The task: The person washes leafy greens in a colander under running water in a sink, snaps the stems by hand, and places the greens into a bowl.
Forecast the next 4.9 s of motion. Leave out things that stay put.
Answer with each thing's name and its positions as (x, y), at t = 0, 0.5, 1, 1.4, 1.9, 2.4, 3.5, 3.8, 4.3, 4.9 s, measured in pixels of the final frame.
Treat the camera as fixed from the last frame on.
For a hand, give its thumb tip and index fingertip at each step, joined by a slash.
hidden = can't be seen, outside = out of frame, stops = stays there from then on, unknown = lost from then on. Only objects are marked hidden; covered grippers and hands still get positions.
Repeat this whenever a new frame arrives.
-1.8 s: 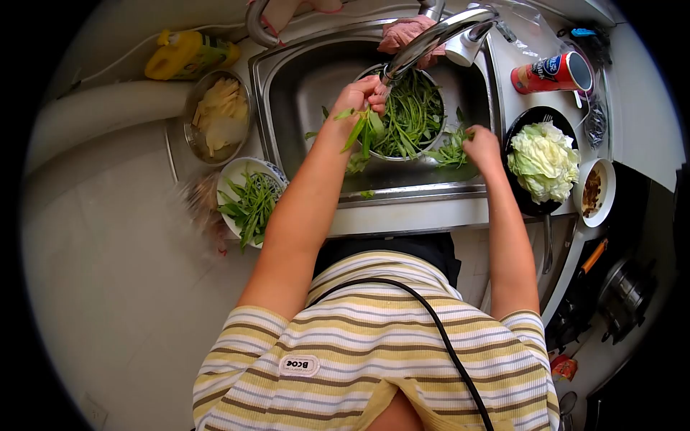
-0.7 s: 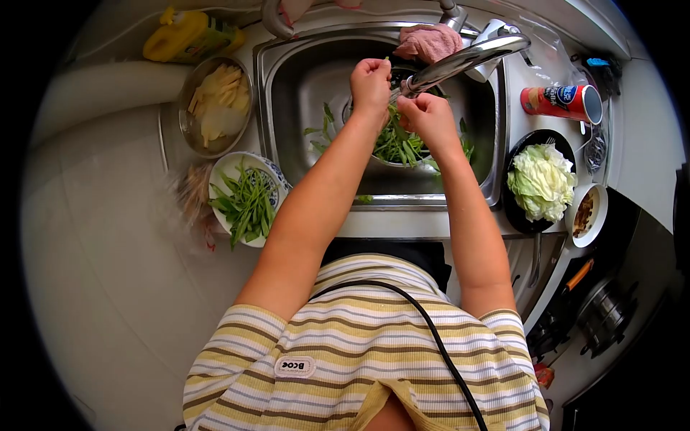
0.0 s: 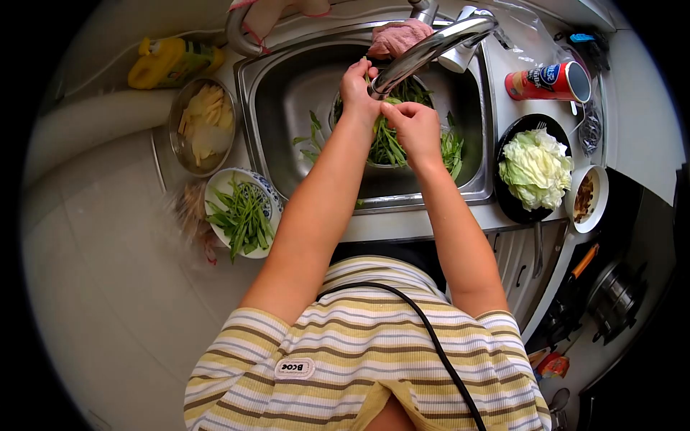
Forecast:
leafy green sprig: (379, 102) (379, 114) (376, 113) (362, 122) (382, 110) hidden hidden hidden hidden hidden
leafy green sprig: hidden hidden hidden hidden hidden hidden (353, 121) (375, 115) (372, 110) (365, 126)
left hand: (360, 58)/(365, 63) (375, 70)/(381, 73) (368, 71)/(380, 74) (340, 71)/(346, 73) (394, 94)/(393, 92) (326, 120)/(322, 119) (360, 103)/(362, 113) (373, 99)/(374, 108) (368, 99)/(375, 105) (381, 110)/(383, 117)
right hand: (387, 110)/(388, 115) (458, 160)/(460, 156) (387, 121)/(388, 123) (423, 125)/(422, 125) (450, 149)/(447, 132) (379, 105)/(386, 106) (379, 102)/(382, 99) (392, 99)/(388, 101) (394, 99)/(394, 103) (389, 110)/(387, 110)

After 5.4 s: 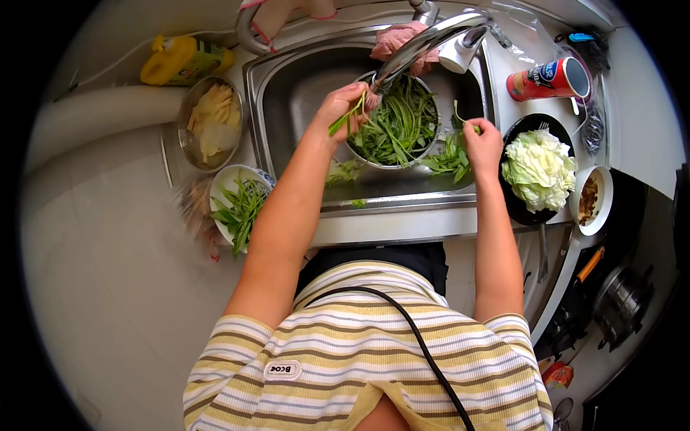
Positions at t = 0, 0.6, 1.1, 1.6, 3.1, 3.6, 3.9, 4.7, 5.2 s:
leafy green sprig: hidden hidden (395, 111) (354, 103) (400, 99) hidden hidden hidden hidden
left hand: (366, 86)/(373, 84) (384, 82)/(382, 98) (366, 110)/(370, 113) (349, 116)/(350, 117) (387, 95)/(386, 98) (385, 79)/(389, 91) (397, 84)/(403, 88) (335, 129)/(345, 138) (226, 204)/(218, 204)
right hand: (466, 126)/(469, 128) (429, 122)/(431, 121) (402, 100)/(409, 103) (359, 91)/(365, 93) (443, 88)/(439, 97) (452, 154)/(454, 157) (421, 123)/(423, 122) (383, 90)/(392, 94) (383, 86)/(384, 87)

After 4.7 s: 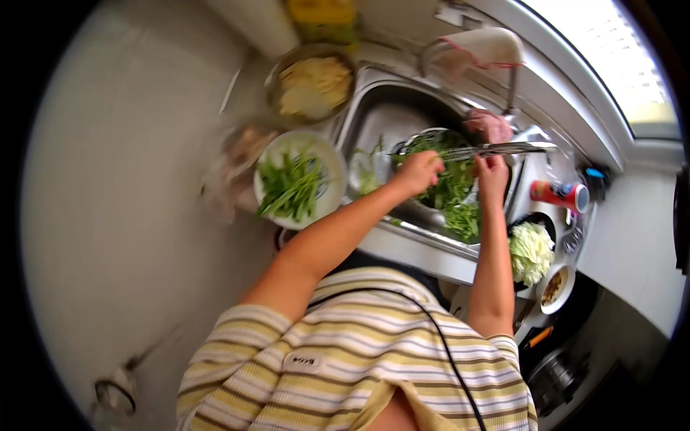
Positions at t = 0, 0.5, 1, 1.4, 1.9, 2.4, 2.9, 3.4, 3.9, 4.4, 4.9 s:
short green stem: hidden (471, 163) (460, 164) (463, 151) (453, 153) (455, 153) (459, 153) (454, 157) (451, 160) hidden hidden
left hand: (439, 161)/(439, 170) (322, 162)/(311, 157) (302, 176)/(296, 169) (291, 167)/(282, 164) (287, 163)/(289, 164) (269, 158)/(265, 158) (380, 187)/(379, 185) (375, 192)/(377, 190) (377, 175)/(383, 171) (378, 161)/(381, 156) (372, 186)/(365, 169)
right hand: (477, 154)/(478, 159) (477, 151)/(477, 152) (464, 155)/(463, 157) (460, 145)/(460, 148) (455, 144)/(454, 148) (456, 146)/(453, 149) (459, 148)/(457, 150) (451, 155)/(451, 156) (445, 163)/(445, 165) (386, 172)/(381, 165) (377, 165)/(379, 161)

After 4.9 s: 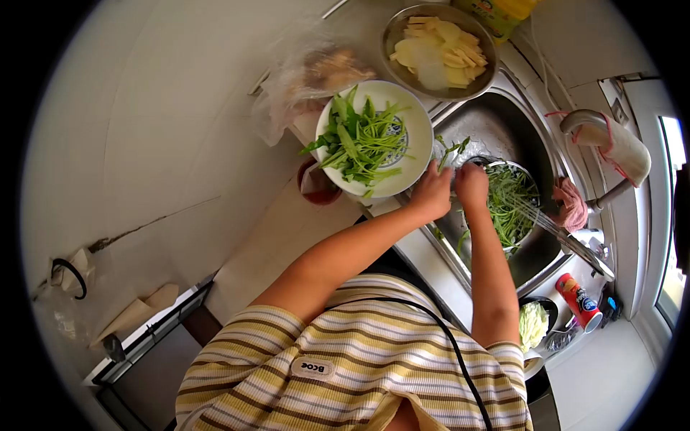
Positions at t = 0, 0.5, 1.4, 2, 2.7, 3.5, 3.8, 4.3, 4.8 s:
long leafy green stem: hidden hidden hidden hidden hidden hidden (524, 210) (537, 223) (541, 253)
left hand: (442, 191)/(446, 169) (337, 111)/(330, 108) (352, 132)/(352, 126) (328, 150)/(330, 136) (316, 154)/(320, 149) (500, 193)/(501, 193) (527, 203)/(525, 203) (537, 215)/(537, 211) (547, 247)/(542, 244)
right hand: (456, 169)/(460, 168) (429, 124)/(430, 118) (415, 101)/(416, 109) (462, 187)/(461, 180) (504, 209)/(501, 201) (517, 222)/(517, 216) (536, 216)/(536, 212) (546, 225)/(546, 219) (549, 244)/(548, 248)

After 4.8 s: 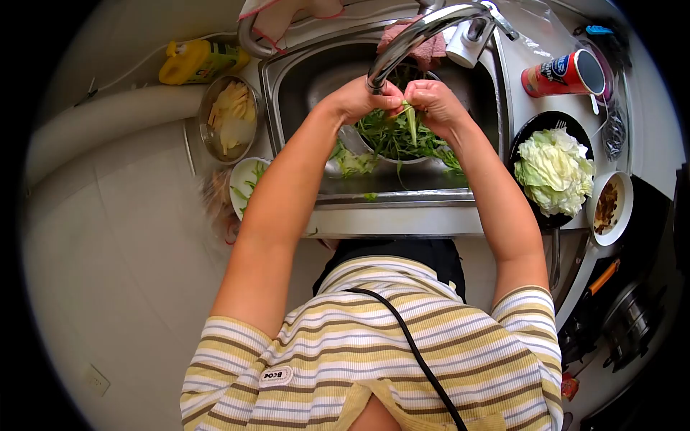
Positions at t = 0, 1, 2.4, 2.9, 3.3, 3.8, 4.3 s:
long leafy green stem: (409, 114) (371, 95) (379, 100) (358, 99) (355, 103) (394, 110) (394, 108)
left hand: (403, 104)/(399, 108) (353, 63)/(360, 64) (379, 54)/(387, 63) (354, 61)/(365, 59) (344, 63)/(352, 65) (371, 66)/(381, 69) (349, 74)/(360, 75)
right hand: (405, 97)/(408, 102) (454, 131)/(457, 132) (464, 138)/(461, 133) (421, 103)/(412, 101) (374, 127)/(379, 121) (423, 128)/(424, 121) (456, 104)/(452, 106)

